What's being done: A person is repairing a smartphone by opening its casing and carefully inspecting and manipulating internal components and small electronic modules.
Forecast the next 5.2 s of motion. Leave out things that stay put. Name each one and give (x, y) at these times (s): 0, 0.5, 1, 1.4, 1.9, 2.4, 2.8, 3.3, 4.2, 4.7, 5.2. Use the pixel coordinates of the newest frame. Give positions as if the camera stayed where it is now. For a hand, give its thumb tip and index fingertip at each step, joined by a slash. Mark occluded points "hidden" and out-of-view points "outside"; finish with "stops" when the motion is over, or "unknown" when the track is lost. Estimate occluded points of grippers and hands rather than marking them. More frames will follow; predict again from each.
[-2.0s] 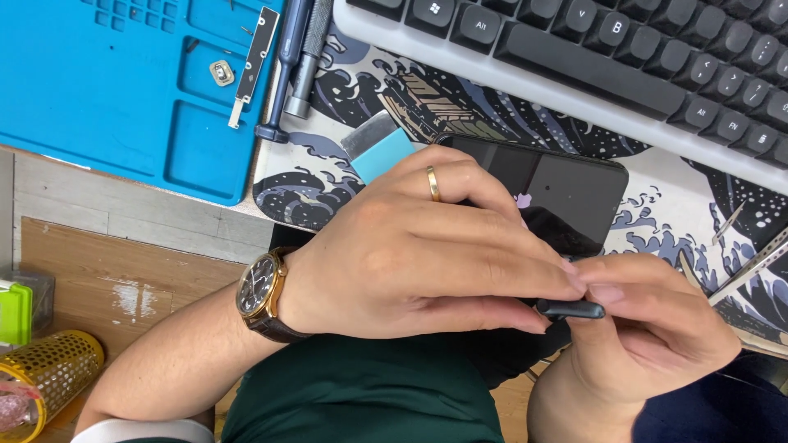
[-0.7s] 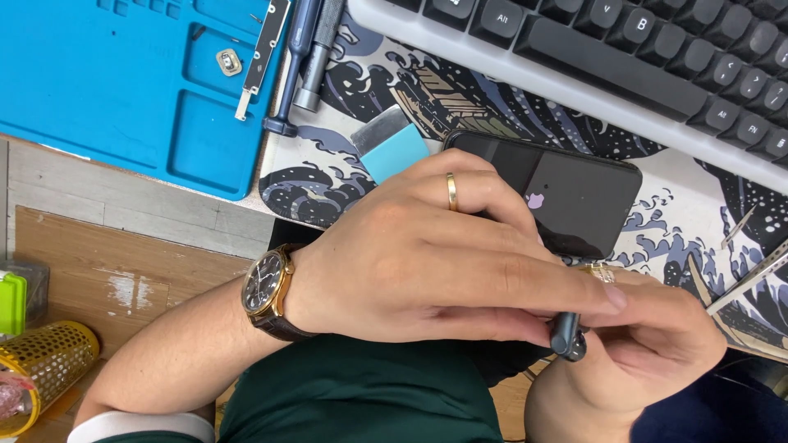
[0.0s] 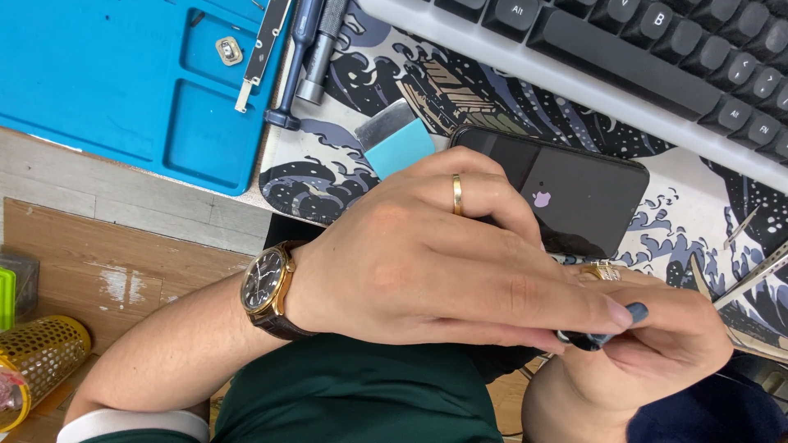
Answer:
black wireless earbud: (591, 335) (583, 330) (589, 353) (427, 373) (389, 412) (397, 427) (399, 433) (397, 423) (394, 385) (394, 389) (389, 371)
left hand: (554, 327)/(597, 305) (563, 339)/(603, 300) (556, 374)/(588, 325) (404, 406)/(406, 363) (368, 434)/(361, 367) outside/(367, 389) (385, 442)/(371, 396) outside/(373, 390) (382, 431)/(373, 357) (383, 428)/(369, 362) (380, 433)/(369, 354)
right hand: (556, 325)/(608, 302) (550, 332)/(605, 302) (550, 358)/(586, 341) (407, 384)/(434, 375) (412, 405)/(417, 377) (418, 423)/(413, 390) (424, 425)/(413, 393) (413, 414)/(414, 391) (410, 381)/(416, 358) (410, 381)/(412, 359) (404, 366)/(407, 345)

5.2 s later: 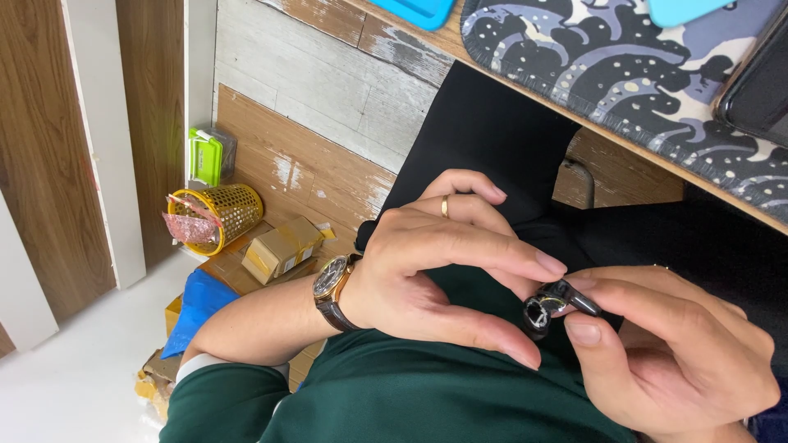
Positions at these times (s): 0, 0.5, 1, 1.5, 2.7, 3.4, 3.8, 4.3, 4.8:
black wireless earbud: (557, 302) (559, 303) (566, 323) (566, 323) (563, 300) (564, 297) (569, 290) (563, 289) (548, 273)
left hand: (530, 364)/(546, 271) (537, 357)/(550, 273) (547, 342)/(552, 281) (546, 332)/(555, 285) (541, 357)/(548, 278) (547, 338)/(560, 276) (555, 322)/(567, 268) (543, 277)/(564, 249) (540, 266)/(561, 230)
right hand: (573, 303)/(583, 281) (578, 302)/(586, 283) (589, 322)/(610, 293) (584, 318)/(593, 288) (580, 297)/(584, 273) (581, 297)/(591, 268) (592, 297)/(629, 248) (578, 288)/(602, 281) (557, 278)/(588, 272)

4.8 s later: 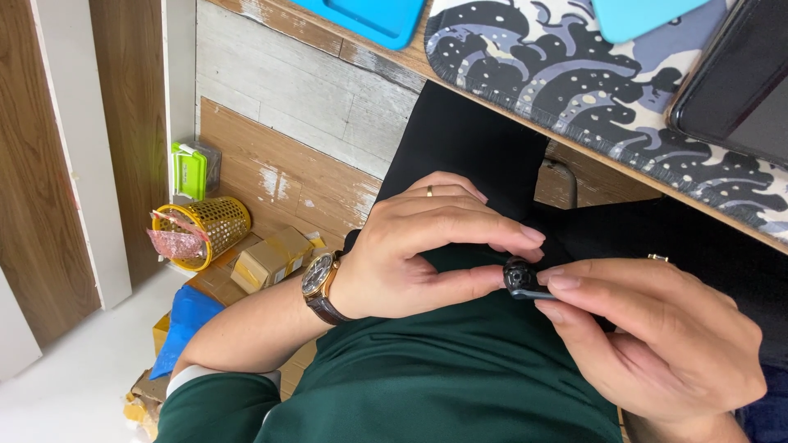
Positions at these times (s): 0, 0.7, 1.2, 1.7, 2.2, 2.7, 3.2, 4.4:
black wireless earbud: (522, 281) (519, 279) (518, 279) (519, 281) (537, 272) (550, 259) (590, 301) outside
left hand: (513, 274)/(531, 239) (513, 263)/(528, 236) (507, 256)/(521, 238) (507, 260)/(523, 247) (524, 291)/(531, 248) (527, 309)/(532, 249) (579, 296)/(598, 266) outside
right hand: (531, 284)/(559, 278) (525, 280)/(555, 285) (529, 276)/(554, 288) (533, 278)/(553, 290) (561, 275)/(576, 258) (575, 262)/(592, 244) (620, 303)/(621, 275) outside

